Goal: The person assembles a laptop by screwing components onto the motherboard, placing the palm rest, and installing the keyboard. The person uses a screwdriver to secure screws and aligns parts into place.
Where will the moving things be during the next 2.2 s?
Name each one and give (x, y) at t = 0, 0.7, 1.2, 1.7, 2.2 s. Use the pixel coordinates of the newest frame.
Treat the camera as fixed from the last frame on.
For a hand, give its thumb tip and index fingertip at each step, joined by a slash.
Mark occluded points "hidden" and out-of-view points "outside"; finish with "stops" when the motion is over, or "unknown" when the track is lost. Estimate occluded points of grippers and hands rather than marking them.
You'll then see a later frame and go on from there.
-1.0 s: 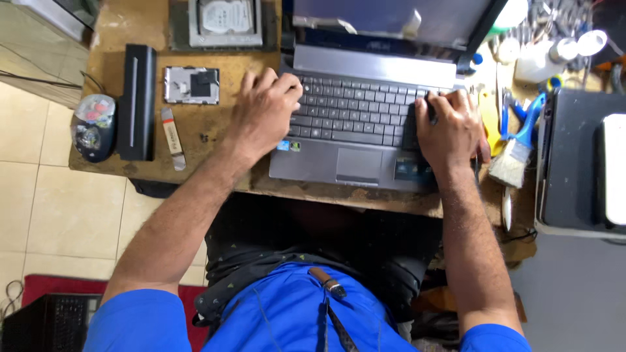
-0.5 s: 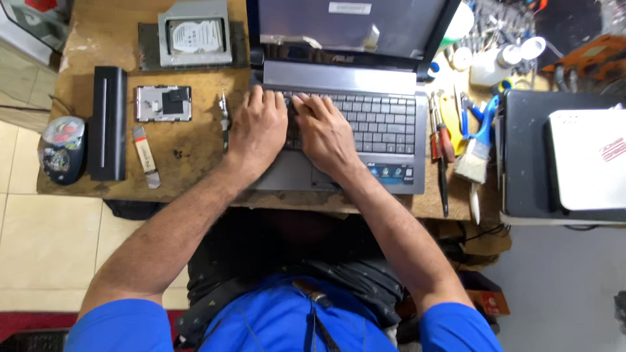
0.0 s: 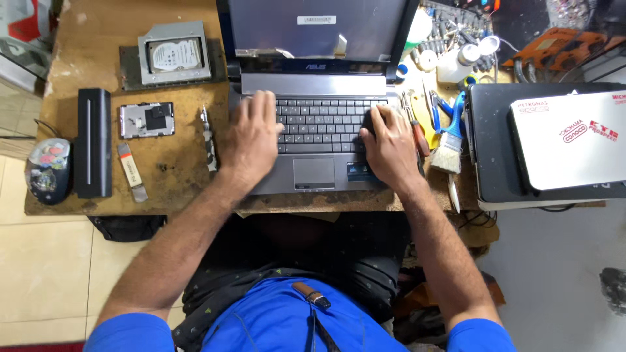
left hand: (282, 122)/(271, 97) (304, 132)/(291, 107) (310, 135)/(314, 112) (297, 156)/(283, 122) (279, 151)/(252, 125)
right hand: (361, 131)/(370, 109) (317, 136)/(326, 111) (315, 128)/(323, 110) (329, 146)/(345, 112) (353, 144)/(377, 115)

